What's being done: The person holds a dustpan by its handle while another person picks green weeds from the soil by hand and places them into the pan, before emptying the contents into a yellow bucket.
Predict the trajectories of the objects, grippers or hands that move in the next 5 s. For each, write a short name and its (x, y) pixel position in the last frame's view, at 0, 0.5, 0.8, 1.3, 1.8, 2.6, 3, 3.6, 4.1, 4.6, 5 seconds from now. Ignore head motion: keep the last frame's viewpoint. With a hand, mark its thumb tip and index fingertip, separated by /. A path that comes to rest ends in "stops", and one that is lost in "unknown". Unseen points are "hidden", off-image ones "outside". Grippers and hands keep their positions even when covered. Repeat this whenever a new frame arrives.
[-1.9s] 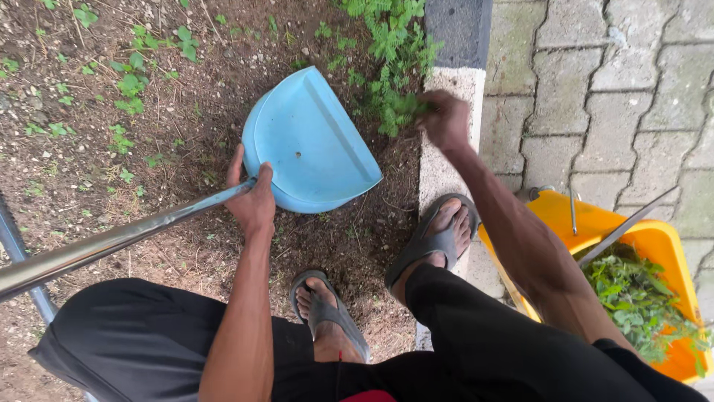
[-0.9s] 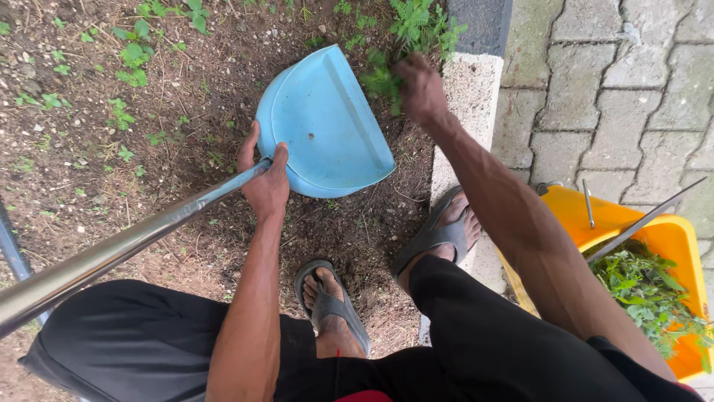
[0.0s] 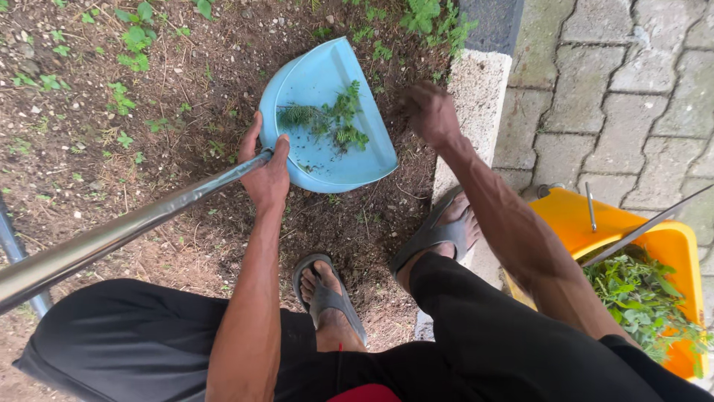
blue dustpan with long metal handle: (325, 118) (325, 123) (337, 125) (340, 123) (342, 122) (340, 113) (337, 104) (337, 113) (319, 132) stops
clump of feathery green weeds: (330, 119) (331, 123) (343, 124) (344, 123) (348, 121) (345, 113) (342, 103) (342, 110) (324, 129) stops
small bunch of green weeds: hidden hidden (455, 33) (456, 54) (436, 56) outside outside outside outside (397, 15) outside
left hand: (285, 139)/(258, 116) (285, 143)/(258, 119) (297, 146)/(271, 123) (298, 145)/(274, 123) (304, 144)/(277, 121) (301, 138)/(274, 120) (301, 134)/(273, 116) (299, 136)/(271, 120) (284, 157)/(257, 144) (281, 160)/(253, 148) (286, 162)/(259, 150)
right hand: (410, 91)/(400, 95) (392, 79)/(382, 81) (455, 44)/(474, 10) (440, 52)/(438, 47) (434, 44)/(423, 46) outside outside outside (413, 2)/(407, 1) (402, 22)/(394, 26) outside

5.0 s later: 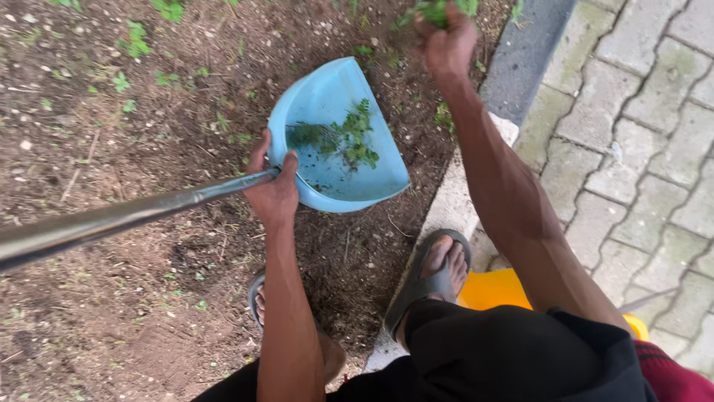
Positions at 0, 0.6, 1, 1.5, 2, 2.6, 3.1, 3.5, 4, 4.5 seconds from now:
blue dustpan with long metal handle: (336, 138) (336, 137) (336, 138) (354, 130) (371, 114) (377, 101) (375, 95) (379, 95) stops
clump of feathery green weeds: (340, 137) (341, 136) (343, 138) (360, 130) (377, 115) (386, 102) stops
small bunch of green weeds: (433, 15) (409, 51) (437, 41) (335, 165) (350, 150) (358, 136) (358, 132) (361, 131) stops
large bunch of leafy green weeds: hidden (458, 12) (458, 12) (445, 12) (485, 5) outside outside outside outside (514, 16)
left hand: (294, 155)/(270, 135) (293, 155)/(269, 136) (292, 156)/(268, 137) (311, 150)/(288, 129) (330, 131)/(306, 109) (335, 119)/(314, 94) (335, 115)/(316, 90) stops
right hand: (425, 30)/(417, 19) (403, 50)/(404, 45) (443, 32)/(431, 34) (440, 18)/outside (467, 5)/outside outside outside outside outside (514, 19)/(530, 2)

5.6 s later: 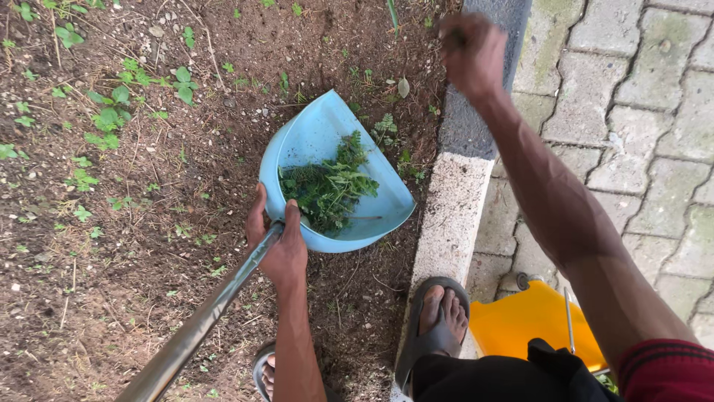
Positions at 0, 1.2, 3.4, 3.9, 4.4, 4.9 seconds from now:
blue dustpan with long metal handle: (331, 175) (330, 135) (336, 134) (331, 134) stops
large bunch of leafy green weeds: (338, 188) (334, 147) (338, 147) (334, 147) stops
handful of green weeds: hidden outside hidden hidden hidden (446, 23)
left hand: (290, 205)/(263, 190) (286, 157)/(260, 140) stops
right hand: (464, 27)/(439, 25) outside/(414, 2) unknown

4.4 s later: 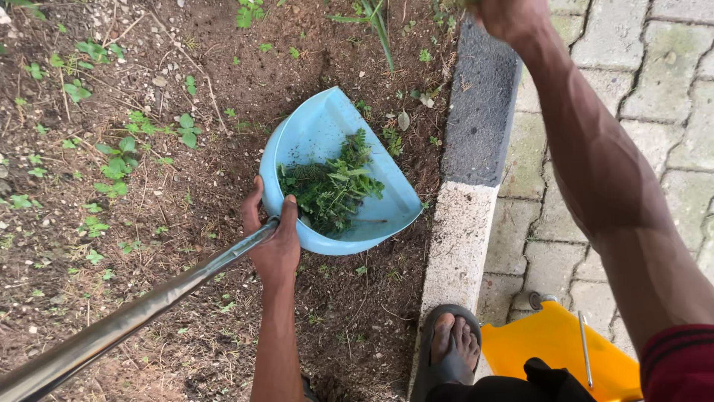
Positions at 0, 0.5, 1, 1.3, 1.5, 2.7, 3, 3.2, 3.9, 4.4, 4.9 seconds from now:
blue dustpan with long metal handle: (335, 174) (334, 176) (334, 177) (331, 182) (328, 191) (33, 302) (37, 293) (13, 302) (45, 292) (65, 304) (65, 300)
large bunch of leafy green weeds: (338, 188) (337, 189) (337, 190) (335, 192) (319, 214) (35, 307) (40, 301) (16, 308) (47, 297) (67, 311) (69, 309)
handful of green weeds: hidden (447, 55) (434, 83) (462, 91) (328, 198) hidden hidden hidden hidden hidden hidden
small bunch of broadleaf weeds: hidden hidden hidden hidden hidden (132, 162) (132, 162) (132, 162) (133, 163) (141, 147) (157, 117)
left hand: (290, 200)/(265, 184) (290, 201)/(266, 185) (293, 200)/(266, 184) (292, 203)/(260, 185) (287, 206)/(256, 182) outside (7, 318)/outside outside (9, 328)/outside (32, 346)/(11, 332) (29, 344)/(3, 330)

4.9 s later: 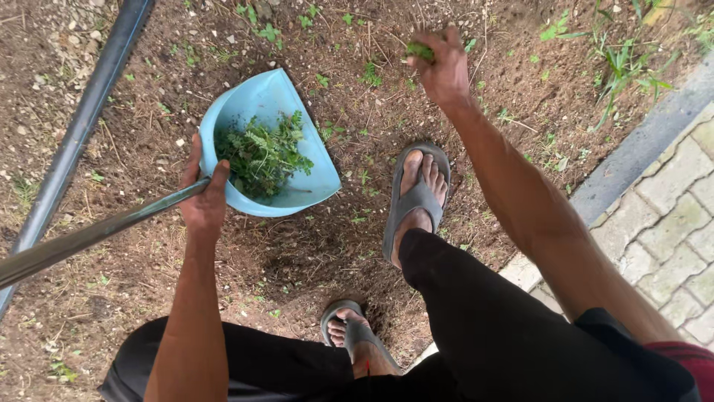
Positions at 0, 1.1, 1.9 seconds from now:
small bunch of broadleaf weeds: (419, 51) (404, 79) (337, 132)
right hand: (431, 42)/(424, 33) (415, 85)/(406, 89) (329, 134)/(313, 121)

